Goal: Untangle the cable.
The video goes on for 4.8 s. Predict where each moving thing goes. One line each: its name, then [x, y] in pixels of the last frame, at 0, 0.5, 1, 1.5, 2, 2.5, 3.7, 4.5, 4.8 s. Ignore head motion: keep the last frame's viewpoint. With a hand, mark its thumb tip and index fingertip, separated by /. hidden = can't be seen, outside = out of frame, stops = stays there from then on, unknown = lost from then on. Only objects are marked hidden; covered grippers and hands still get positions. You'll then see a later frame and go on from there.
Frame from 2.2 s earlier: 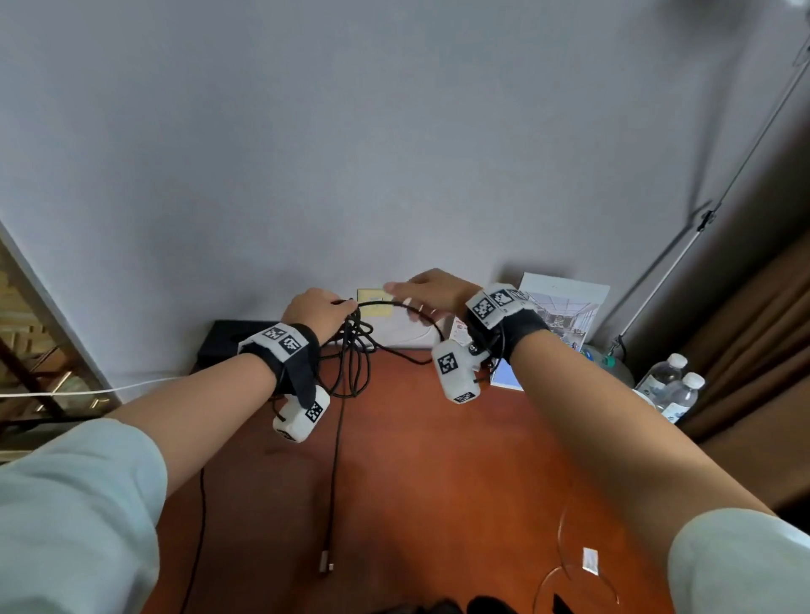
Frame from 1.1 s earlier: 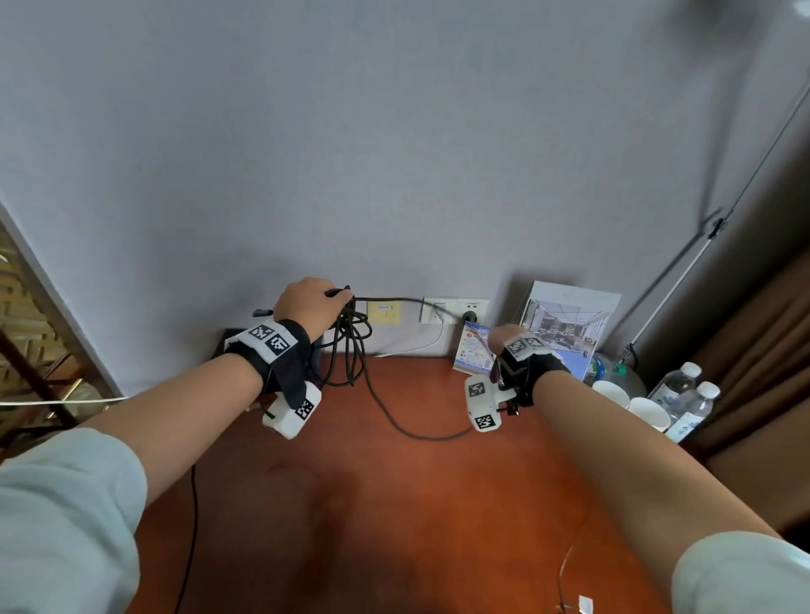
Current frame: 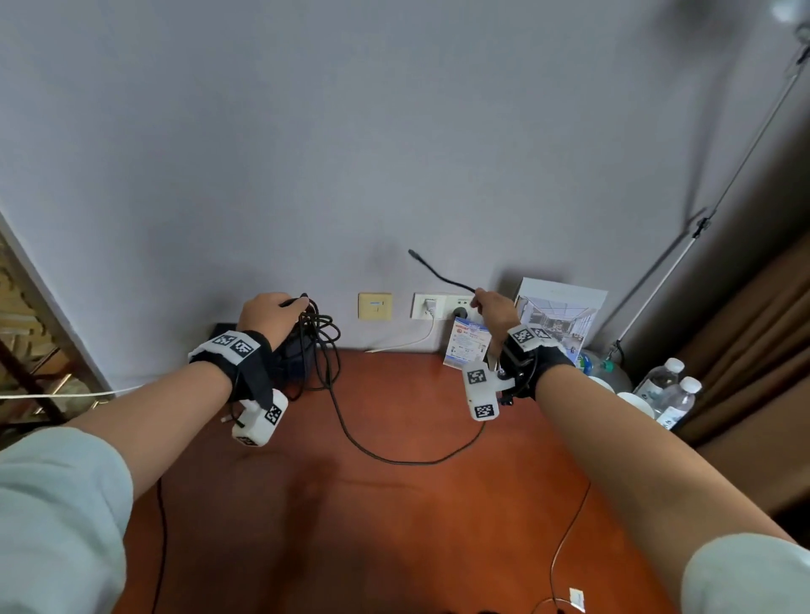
tangled black cable: [318, 333] [344, 321] [369, 307] [386, 327] [383, 320] [375, 319] [365, 333] [384, 350] [422, 339]
left hand: [306, 297]/[297, 321] [317, 282]/[321, 297] [327, 271]/[334, 279] [352, 300]/[343, 279] [353, 280]/[371, 272] [346, 275]/[362, 277] [361, 313]/[375, 294] [385, 313]/[399, 300] [358, 293]/[368, 275]
right hand: [479, 290]/[470, 299] [455, 361]/[461, 361] [397, 333]/[396, 341] [418, 317]/[424, 329] [415, 291]/[423, 306] [425, 274]/[433, 282] [399, 290]/[405, 307] [407, 319]/[399, 327] [466, 319]/[462, 325]

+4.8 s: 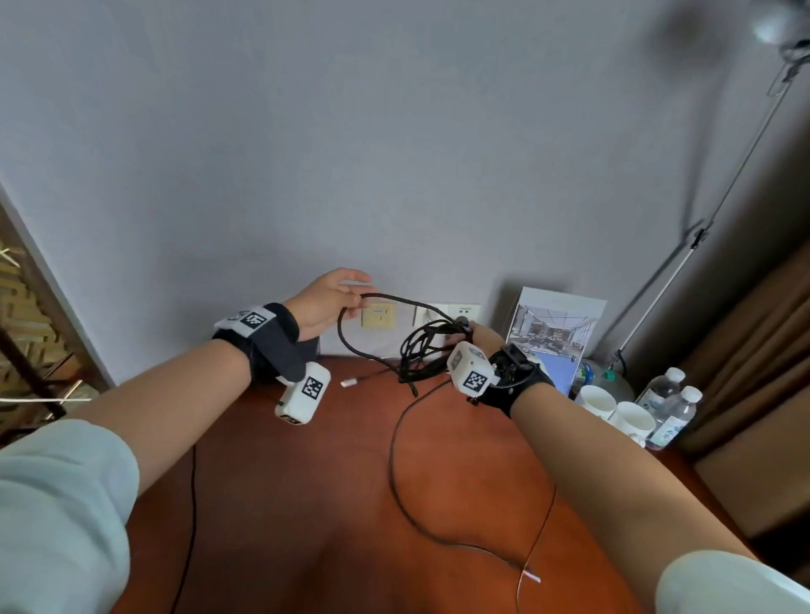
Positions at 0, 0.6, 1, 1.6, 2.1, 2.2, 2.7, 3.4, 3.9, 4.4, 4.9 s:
tangled black cable: [421, 346] [428, 334] [441, 325] [455, 329] [429, 319] [443, 327] [442, 315] [445, 328] [422, 321] [411, 324] [386, 353]
left hand: [360, 301]/[370, 283] [406, 286]/[408, 305] [385, 303]/[383, 327] [322, 300]/[314, 317] [393, 284]/[388, 303] [356, 283]/[344, 301] [394, 313]/[391, 339] [325, 316]/[332, 327] [371, 348]/[373, 338] [404, 335]/[409, 330] [389, 322]/[392, 325]
right hand: [465, 327]/[461, 332] [447, 300]/[451, 309] [437, 310]/[443, 318] [467, 314]/[471, 321] [443, 293]/[447, 304] [463, 306]/[468, 313] [425, 306]/[432, 321] [454, 311]/[451, 324] [453, 289]/[441, 298] [441, 273]/[429, 280] [390, 338]/[404, 347]

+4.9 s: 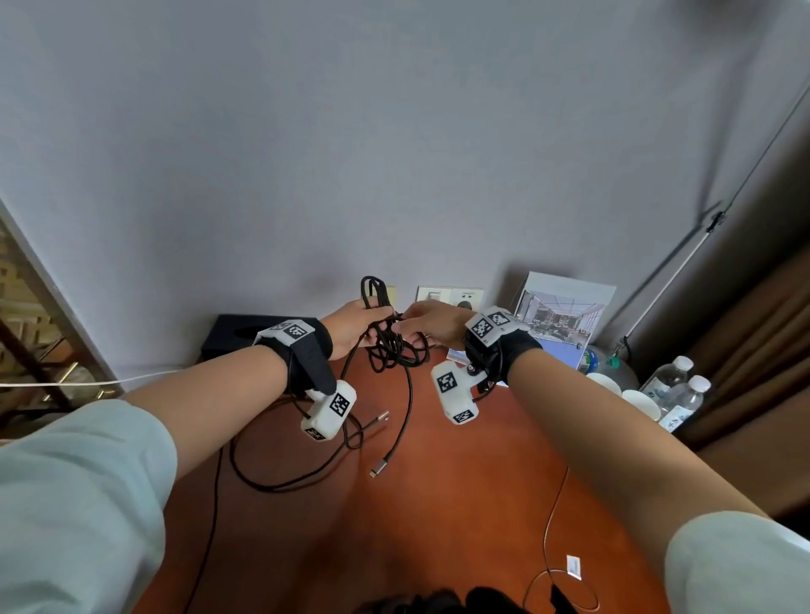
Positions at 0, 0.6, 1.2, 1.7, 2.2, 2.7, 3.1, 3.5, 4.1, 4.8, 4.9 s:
tangled black cable: [387, 342] [373, 330] [352, 336] [361, 330] [351, 327] [357, 329] [347, 328] [347, 330] [357, 329] [350, 328] [350, 326]
left hand: [390, 309]/[393, 313] [354, 292]/[352, 299] [346, 293]/[345, 302] [370, 288]/[369, 299] [355, 278]/[353, 290] [363, 286]/[357, 298] [346, 280]/[344, 292] [347, 283]/[345, 296] [363, 281]/[356, 296] [345, 280]/[348, 283] [342, 280]/[345, 282]
right hand: [391, 326]/[406, 336] [439, 285]/[439, 300] [490, 291]/[487, 293] [416, 257]/[415, 266] [460, 274]/[460, 280] [407, 276]/[399, 302] [474, 257]/[466, 273] [442, 279]/[446, 300] [454, 265]/[451, 284] [455, 230]/[451, 253] [459, 227]/[453, 250]

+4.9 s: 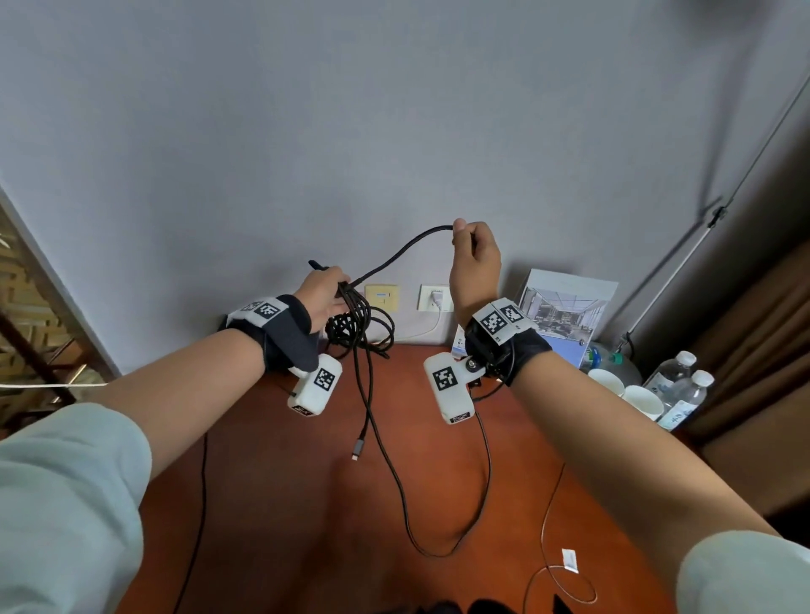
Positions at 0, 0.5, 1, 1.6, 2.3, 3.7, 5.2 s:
tangled black cable: [354, 323] [330, 338] [338, 308] [362, 281] [357, 302] [368, 329] [416, 317]
left hand: [345, 279]/[349, 280] [314, 282]/[321, 287] [325, 256]/[316, 279] [324, 221]/[319, 259] [321, 237]/[327, 252] [374, 293]/[370, 300] [405, 282]/[383, 303]
right hand: [460, 224]/[455, 247] [504, 228]/[493, 251] [478, 306]/[473, 310] [393, 367]/[397, 360] [350, 356]/[356, 343] [377, 306]/[391, 323] [423, 298]/[431, 306]

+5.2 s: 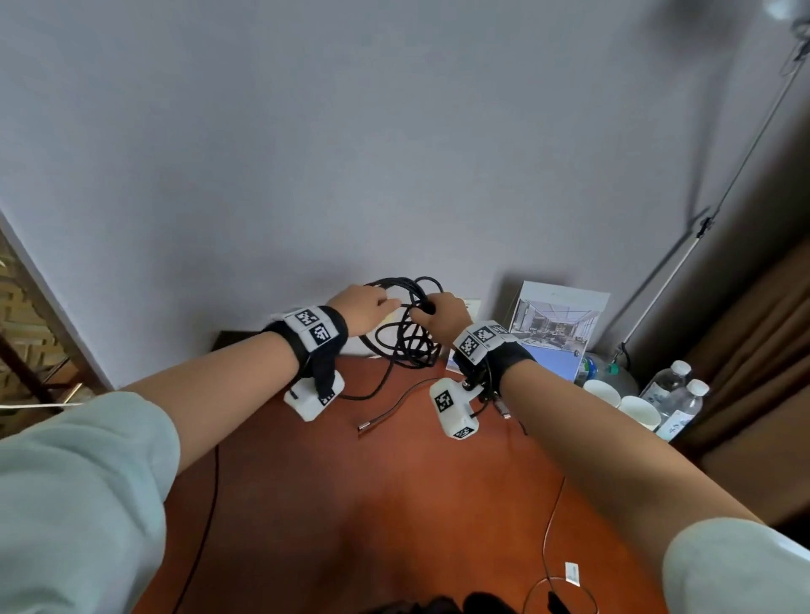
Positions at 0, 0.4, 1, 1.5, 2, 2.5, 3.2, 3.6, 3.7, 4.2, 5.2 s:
tangled black cable: [408, 332] [421, 332] [392, 328] [421, 341] [396, 334] [390, 335] [415, 346] [398, 333] [413, 339] [446, 358] [403, 312]
left hand: [396, 297]/[375, 318] [361, 257]/[334, 278] [387, 280]/[366, 283] [321, 249]/[312, 276] [349, 260]/[333, 279] [379, 295]/[357, 310] [314, 294]/[319, 311] [371, 283]/[349, 301] [347, 268]/[337, 280] [285, 281]/[276, 300] [388, 321]/[373, 298]
right hand: [414, 312]/[423, 320] [437, 321]/[442, 327] [409, 315]/[416, 320] [437, 330]/[446, 339] [417, 323]/[425, 334] [400, 320]/[405, 326] [430, 334]/[436, 340] [417, 330]/[421, 337] [432, 333]/[438, 340] [467, 344]/[464, 353] [439, 298]/[431, 304]

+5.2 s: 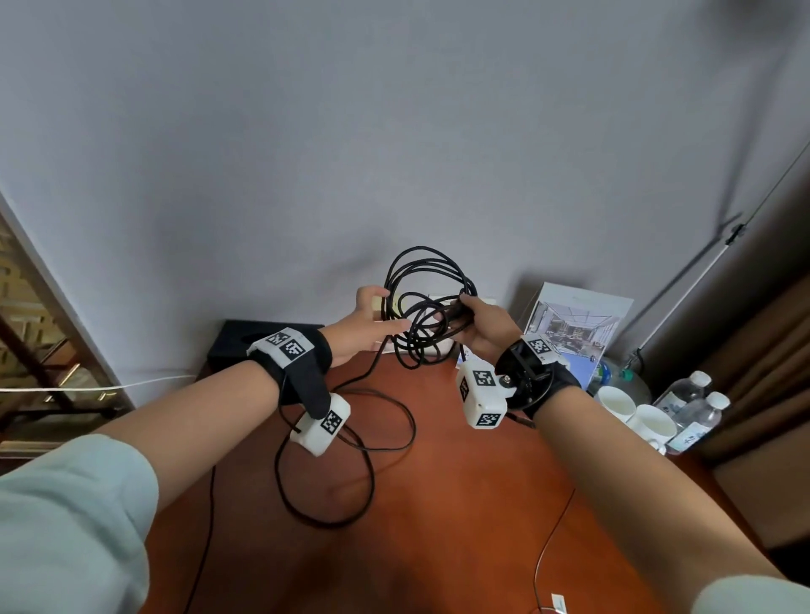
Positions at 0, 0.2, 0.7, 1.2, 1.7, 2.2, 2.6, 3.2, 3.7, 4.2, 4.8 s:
tangled black cable: [424, 314] [417, 316] [408, 323] [406, 330] [407, 330] [393, 327] [382, 342] [377, 346] [367, 333] [369, 343] [361, 324]
left hand: [409, 323]/[393, 297] [398, 312]/[403, 308] [396, 315]/[402, 320] [404, 315]/[401, 316] [421, 320]/[418, 303] [362, 298]/[363, 306] [386, 323]/[361, 319] [378, 311]/[364, 306] [353, 304]/[337, 305] [355, 306]/[347, 306] [356, 292]/[342, 293]
right hand: [462, 299]/[454, 306] [455, 306]/[444, 310] [456, 321]/[432, 308] [415, 321]/[427, 326] [419, 310]/[444, 328] [465, 276]/[461, 312] [501, 278]/[483, 310] [408, 308]/[410, 301] [501, 278]/[490, 292] [423, 290]/[426, 280] [472, 253]/[470, 274]

